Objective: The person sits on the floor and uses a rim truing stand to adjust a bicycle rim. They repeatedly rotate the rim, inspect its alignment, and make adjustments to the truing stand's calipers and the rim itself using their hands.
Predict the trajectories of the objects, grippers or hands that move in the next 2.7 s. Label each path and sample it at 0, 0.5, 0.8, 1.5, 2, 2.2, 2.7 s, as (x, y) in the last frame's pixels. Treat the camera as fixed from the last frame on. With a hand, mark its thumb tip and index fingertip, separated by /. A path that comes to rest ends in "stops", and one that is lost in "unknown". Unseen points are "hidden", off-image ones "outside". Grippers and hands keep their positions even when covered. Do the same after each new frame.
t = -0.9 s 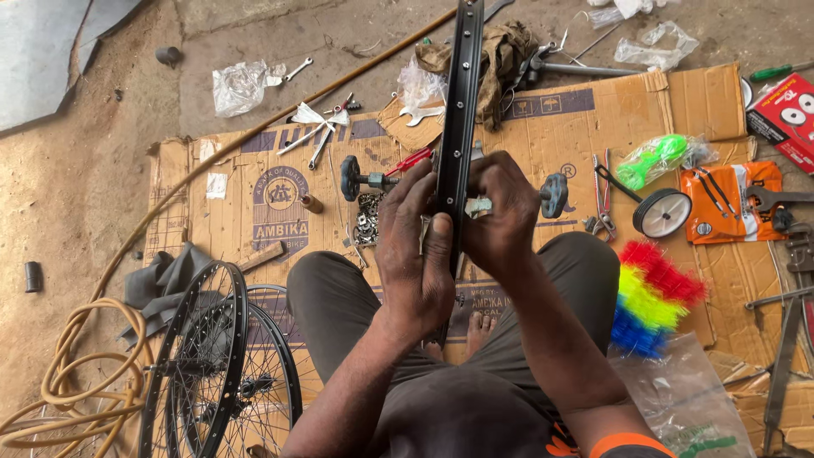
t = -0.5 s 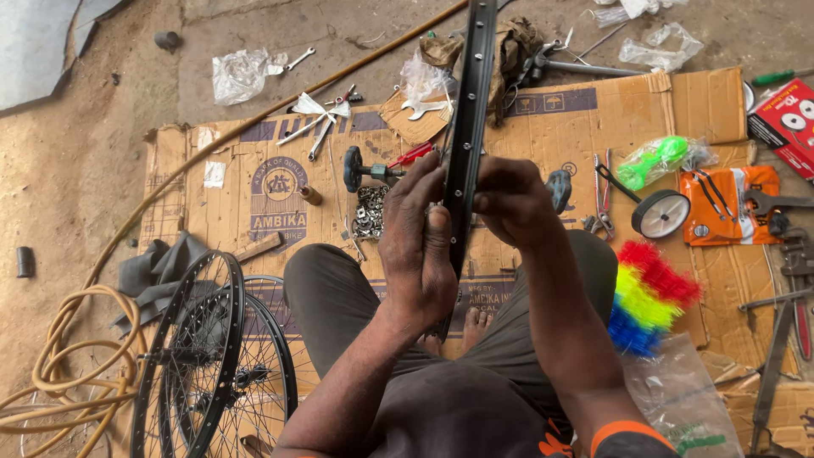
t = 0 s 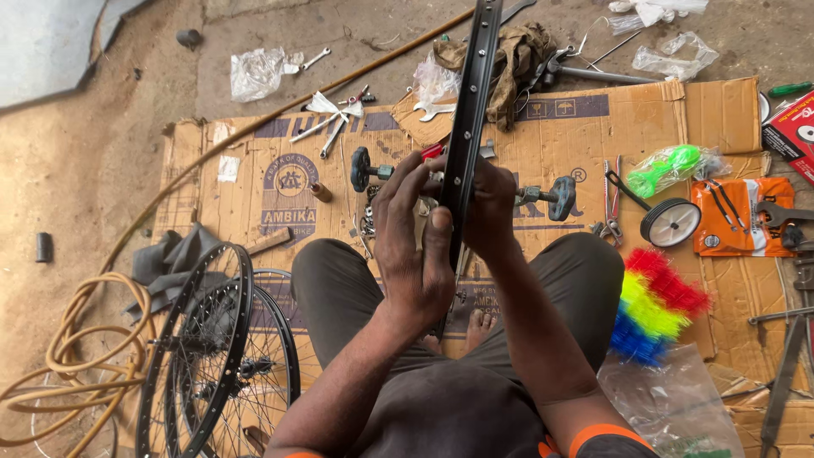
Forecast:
black spoked bicycle rim: (466, 140) (463, 162) (470, 158) (465, 156) (454, 157) (457, 158) (466, 174)
left hand: (444, 221)/(429, 178) (447, 245)/(450, 220) (451, 258)/(452, 234) (460, 202)/(463, 165) (409, 195)/(418, 169) (416, 194)/(425, 171) (417, 202)/(442, 228)
right hand: (438, 184)/(439, 167) (477, 141)/(438, 128) (453, 157)/(456, 124) (492, 180)/(503, 168) (468, 175)/(462, 153) (474, 164)/(464, 138) (445, 221)/(479, 237)

